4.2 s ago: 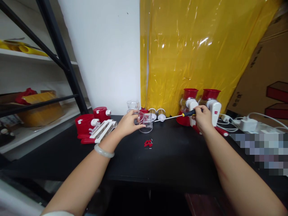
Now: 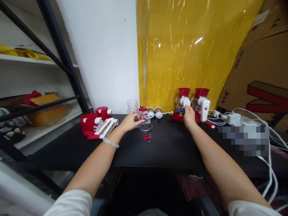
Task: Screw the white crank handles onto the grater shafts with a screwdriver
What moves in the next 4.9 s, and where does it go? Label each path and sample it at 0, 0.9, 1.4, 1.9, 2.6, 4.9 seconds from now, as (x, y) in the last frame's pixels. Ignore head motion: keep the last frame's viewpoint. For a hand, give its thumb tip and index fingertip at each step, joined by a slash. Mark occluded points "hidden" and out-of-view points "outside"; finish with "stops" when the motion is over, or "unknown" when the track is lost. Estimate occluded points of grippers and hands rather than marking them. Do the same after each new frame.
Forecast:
left hand: (144, 121)/(139, 120) (143, 120)/(139, 120) (143, 120)/(138, 120) (143, 120)/(138, 118) (155, 117)/(152, 116) (156, 116)/(152, 118)

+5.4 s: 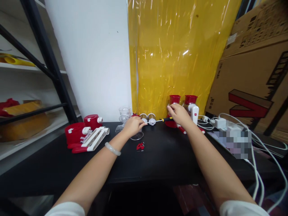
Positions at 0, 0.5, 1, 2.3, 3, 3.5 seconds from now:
left hand: (147, 125)/(144, 127) (147, 125)/(143, 127) (146, 127)/(143, 120) (135, 130)/(135, 121) stops
right hand: (168, 109)/(169, 113) (170, 113)/(172, 118) (167, 114)/(170, 117) (174, 110)/(169, 117) (173, 114)/(171, 113) (170, 113)/(173, 112)

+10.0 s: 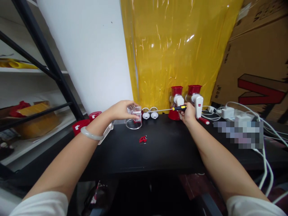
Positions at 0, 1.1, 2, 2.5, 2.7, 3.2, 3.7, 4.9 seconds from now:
black and yellow screwdriver: (171, 109) (162, 118) (155, 120) (156, 125) (156, 126) (157, 128) stops
clear plastic grater housing: (133, 116) (134, 121) (119, 113) (113, 110) (115, 112) (117, 113) (118, 113) (115, 113)
clear plastic cover: hidden (136, 135) (136, 135) (136, 135) (136, 135) (136, 135) (136, 135) (109, 125)
left hand: (138, 119)/(139, 108) (135, 130)/(139, 118) unknown
right hand: (185, 103)/(185, 105) (174, 108)/(174, 111) (163, 116)/(165, 116) (166, 129)/(166, 127) (167, 131)/(166, 127) (167, 132)/(167, 129) (171, 134)/(169, 129) (171, 134)/(169, 130)

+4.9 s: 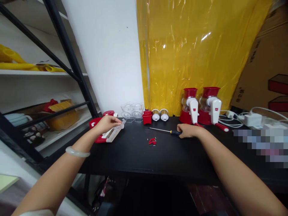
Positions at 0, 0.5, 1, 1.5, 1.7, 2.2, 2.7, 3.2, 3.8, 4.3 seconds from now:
black and yellow screwdriver: (169, 131) (170, 132) (169, 132) (171, 135) (171, 135) stops
clear plastic cover: (121, 123) (116, 127) hidden hidden hidden hidden hidden hidden hidden hidden
left hand: (123, 125)/(121, 124) (115, 134)/(116, 135) (115, 132)/(114, 131) (144, 140)/(146, 139) (146, 139)/(148, 141) (149, 134)/(148, 136) stops
right hand: (182, 138)/(179, 133) (182, 137)/(179, 133) (183, 138)/(180, 133) (185, 140)/(182, 135) (185, 140)/(182, 135) (176, 138)/(182, 135) (173, 128)/(175, 127) (191, 111)/(199, 104) (191, 115)/(196, 114) (190, 109)/(196, 114)

